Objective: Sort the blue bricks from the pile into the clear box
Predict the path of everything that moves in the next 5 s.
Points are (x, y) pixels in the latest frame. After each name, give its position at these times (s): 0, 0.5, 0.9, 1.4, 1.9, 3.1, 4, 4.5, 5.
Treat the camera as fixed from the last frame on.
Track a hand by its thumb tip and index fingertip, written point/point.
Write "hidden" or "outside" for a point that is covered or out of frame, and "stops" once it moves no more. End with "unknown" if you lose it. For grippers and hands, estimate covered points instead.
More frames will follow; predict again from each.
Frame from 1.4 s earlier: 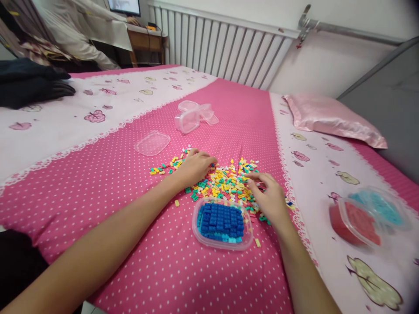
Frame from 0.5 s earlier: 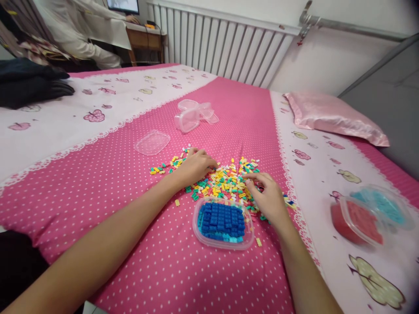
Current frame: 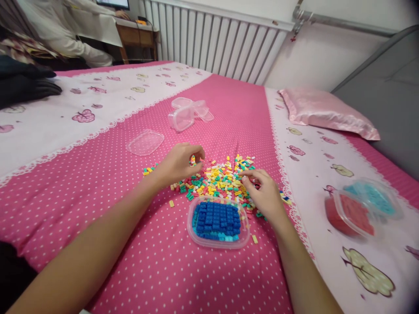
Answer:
small blue brick: hidden (221, 186) (208, 200) hidden hidden hidden hidden hidden hidden
left hand: (202, 164)/(203, 163) (232, 189)/(218, 182) (218, 191)/(205, 175) (205, 189)/(205, 190) (210, 196)/(211, 196) (206, 178)/(206, 178) (202, 180)/(205, 181) (206, 185)/(205, 185) (206, 185)/(205, 181)
right hand: (244, 177)/(239, 175) (224, 186)/(221, 185) (218, 198)/(212, 201) (225, 190)/(218, 191) (216, 195)/(212, 194) (200, 219)/(193, 225) (222, 196)/(216, 195) stops

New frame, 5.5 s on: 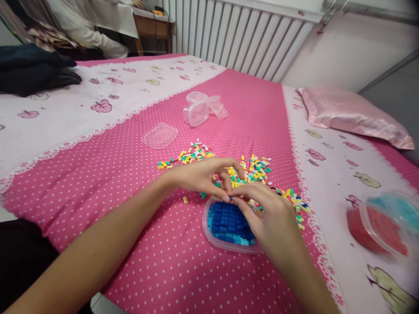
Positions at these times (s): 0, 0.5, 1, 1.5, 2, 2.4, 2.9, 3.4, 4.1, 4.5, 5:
small dark blue brick: hidden hidden hidden hidden (302, 191) (314, 185) (254, 183) hidden hidden hidden hidden
left hand: (232, 208)/(247, 183) (225, 186)/(230, 177) (227, 179)/(228, 179) (232, 169)/(232, 173) (230, 170)/(230, 170) (233, 173)/(232, 173) (234, 176)/(233, 177) stops
right hand: (235, 196)/(229, 197) (218, 212)/(210, 212) (278, 179)/(272, 177) (290, 171)/(281, 164) (305, 199)/(300, 191) (315, 188)/(306, 186) (257, 184)/(255, 187) (248, 225)/(229, 233) (258, 233)/(258, 240) (254, 231)/(255, 237) (258, 230)/(256, 235)

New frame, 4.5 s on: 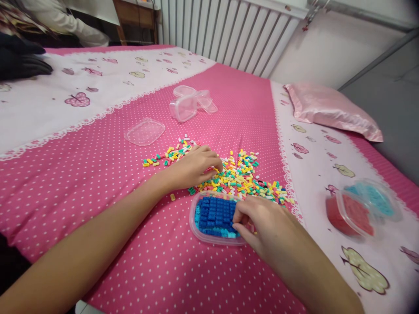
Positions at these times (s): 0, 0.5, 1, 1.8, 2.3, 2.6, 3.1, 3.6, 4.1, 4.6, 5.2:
small dark blue brick: hidden hidden hidden hidden hidden hidden (283, 180) (273, 181) (242, 191) (246, 195) (246, 212)
left hand: (218, 174)/(219, 175) (218, 174)/(219, 175) (218, 174)/(219, 174) (219, 173)/(218, 177) (220, 173)/(218, 176) (220, 174)/(217, 177) (219, 175)/(218, 177) (220, 175)/(218, 177) (238, 193)/(237, 187) (234, 196)/(234, 196) (233, 209)/(229, 199)
right hand: (240, 225)/(241, 231) (244, 224)/(241, 229) (242, 223)/(240, 228) (281, 191)/(272, 181) (278, 195)/(275, 180) (283, 192)/(278, 180) (284, 185)/(277, 181) (272, 184)/(267, 180) (242, 195)/(230, 189) (240, 199)/(237, 194) (244, 218)/(239, 218)

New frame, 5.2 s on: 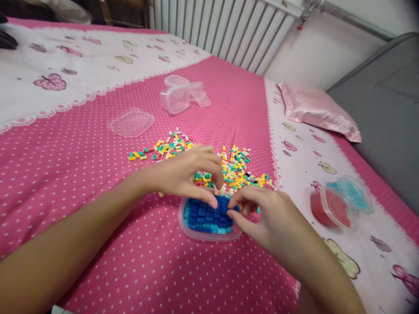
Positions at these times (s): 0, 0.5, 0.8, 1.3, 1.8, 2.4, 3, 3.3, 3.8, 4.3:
small dark blue brick: (236, 208) (225, 221) (225, 220) hidden hidden hidden hidden hidden hidden hidden
left hand: (223, 206)/(219, 195) (222, 206)/(217, 195) (222, 206)/(216, 195) (222, 204)/(216, 193) (222, 179)/(214, 180) (221, 178)/(213, 179) (213, 171)/(213, 172) (210, 174)/(217, 175) (206, 175)/(213, 175) (202, 151)/(202, 154)
right hand: (234, 214)/(229, 215) (228, 225)/(223, 228) (227, 222)/(221, 223) (235, 217)/(231, 216) (223, 222)/(204, 235) (236, 232)/(222, 242) (255, 198)/(245, 204) (263, 167)/(256, 161) (234, 149)/(235, 147) (236, 153)/(235, 152)

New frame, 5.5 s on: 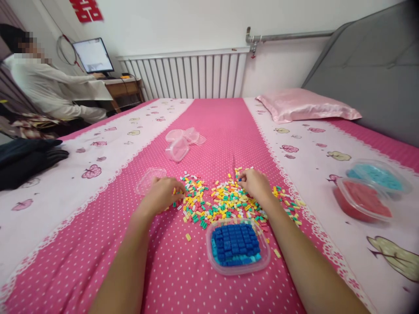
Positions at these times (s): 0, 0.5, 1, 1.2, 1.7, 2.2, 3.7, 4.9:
small dark blue brick: (241, 179) (246, 177) (250, 173) (256, 183) (276, 177) (280, 177) (269, 187) (266, 189)
left hand: (182, 193)/(183, 194) (175, 193)/(178, 195) (183, 192)/(184, 194) (187, 191)/(187, 193) (189, 184)/(185, 187) (193, 188)/(186, 193) (224, 241)/(223, 240) (222, 239)/(224, 238)
right hand: (240, 183)/(238, 180) (243, 180)/(241, 177) (245, 177)/(245, 176) (253, 185)/(253, 184) (274, 178)/(275, 176) (279, 178)/(281, 176) (266, 187)/(268, 185) (263, 190)/(265, 188)

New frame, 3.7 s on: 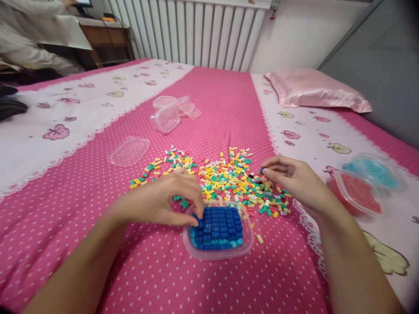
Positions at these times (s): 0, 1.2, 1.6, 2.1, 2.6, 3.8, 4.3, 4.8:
small dark blue brick: (198, 221) (199, 223) (200, 231) (198, 230) (200, 228) (202, 233) (199, 228) (199, 230)
left hand: (200, 226)/(200, 225) (199, 223)/(202, 222) (195, 238)/(204, 230) (194, 231)/(200, 229) (198, 228)/(199, 227) (196, 233)/(202, 232) stops

